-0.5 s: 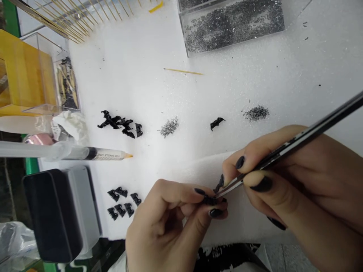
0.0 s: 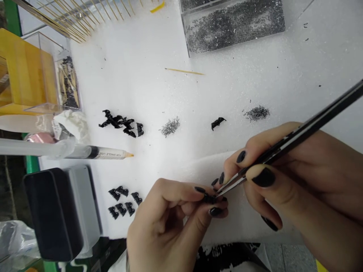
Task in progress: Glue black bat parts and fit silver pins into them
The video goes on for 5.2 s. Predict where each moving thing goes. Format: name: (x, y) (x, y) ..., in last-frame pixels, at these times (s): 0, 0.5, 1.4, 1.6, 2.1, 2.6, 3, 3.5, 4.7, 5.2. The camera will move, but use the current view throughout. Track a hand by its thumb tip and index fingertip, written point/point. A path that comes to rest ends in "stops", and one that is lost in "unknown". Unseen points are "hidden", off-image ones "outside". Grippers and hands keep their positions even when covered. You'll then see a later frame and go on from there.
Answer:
metal tweezers with yellow end: hidden hidden hidden (287, 148) (286, 143) hidden hidden (270, 244) hidden hidden
black bat-shaped part: (210, 199) (210, 196) (209, 190) (208, 189) (209, 192) (211, 195) (231, 264) (229, 233) (166, 171) hidden
black bat-shaped part: (113, 212) (113, 212) (113, 212) (113, 212) (113, 212) (113, 212) (113, 212) hidden (128, 202) (103, 257)

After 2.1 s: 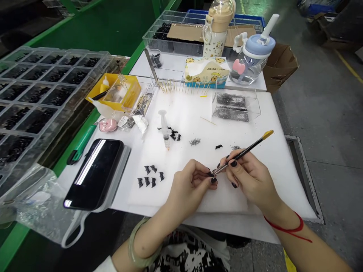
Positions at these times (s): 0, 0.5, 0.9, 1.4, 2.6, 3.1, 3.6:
metal tweezers with yellow end: (243, 153) (247, 152) (243, 182) (235, 185) hidden hidden (245, 130)
black bat-shaped part: (211, 175) (212, 176) (221, 186) (221, 182) (202, 152) hidden hidden
black bat-shaped part: (140, 182) (140, 182) (140, 182) hidden (147, 182) (147, 193) (204, 182)
left hand: (215, 178)/(207, 175) (212, 177)/(207, 175) (218, 192)/(223, 174) (158, 193)/(143, 164) (138, 190)/(149, 182) (147, 194)/(148, 183) (208, 190)/(210, 174)
right hand: (231, 158)/(227, 160) (240, 154)/(234, 157) (236, 184)/(229, 179) (229, 180)/(223, 177) unknown

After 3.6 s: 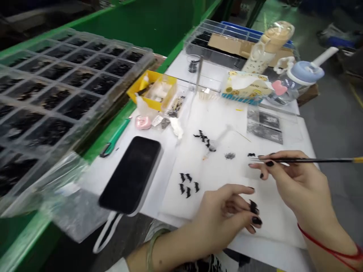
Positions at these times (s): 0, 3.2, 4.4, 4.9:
metal tweezers with yellow end: (309, 160) (272, 163) (271, 175) (273, 170)
right hand: (266, 158)/(271, 158) (251, 164)/(247, 165) (251, 175)/(253, 171) (248, 169)/(246, 168)

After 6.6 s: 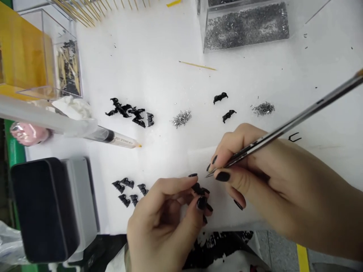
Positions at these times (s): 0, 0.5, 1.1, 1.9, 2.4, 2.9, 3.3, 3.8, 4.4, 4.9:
metal tweezers with yellow end: (286, 125) (281, 128) (278, 145) (283, 153) (277, 157) (272, 152) (265, 151) (268, 151) (271, 148) (274, 151)
black bat-shaped part: (199, 189) (198, 189) (198, 188) (197, 189) (196, 189) (201, 192) stops
left hand: (202, 188)/(197, 182) (199, 190)/(196, 183) (201, 189)/(196, 185) (203, 188)/(192, 186) (199, 188)/(191, 186) (201, 193)/(196, 191) (201, 198)/(198, 195) (201, 200)/(202, 198) (201, 201)/(201, 199) (202, 198)/(199, 194)
right hand: (227, 168)/(220, 173) (228, 172)/(221, 175) (228, 171)/(228, 181) (220, 176)/(214, 178) (227, 175)/(223, 182) (229, 175)/(225, 180) (189, 204)/(185, 164) (231, 175)/(226, 176) (227, 173)/(223, 176) (231, 178)/(227, 185)

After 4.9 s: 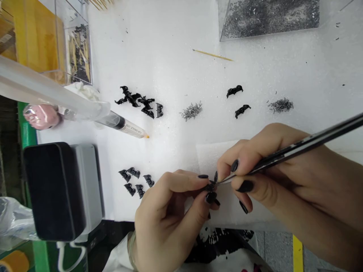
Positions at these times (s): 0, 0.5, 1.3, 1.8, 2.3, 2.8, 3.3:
metal tweezers with yellow end: (295, 149) (292, 162) (292, 152) (294, 147) (294, 128) (294, 129) (293, 125)
left hand: (208, 193)/(207, 188) (207, 188)/(203, 182) (203, 192)/(205, 190) (202, 189)/(205, 186) stops
right hand: (242, 175)/(239, 182) (241, 170)/(240, 182) (240, 172)/(238, 180) (214, 173)/(216, 151) (235, 166)/(237, 172) (231, 165)/(231, 173) (233, 164)/(235, 175)

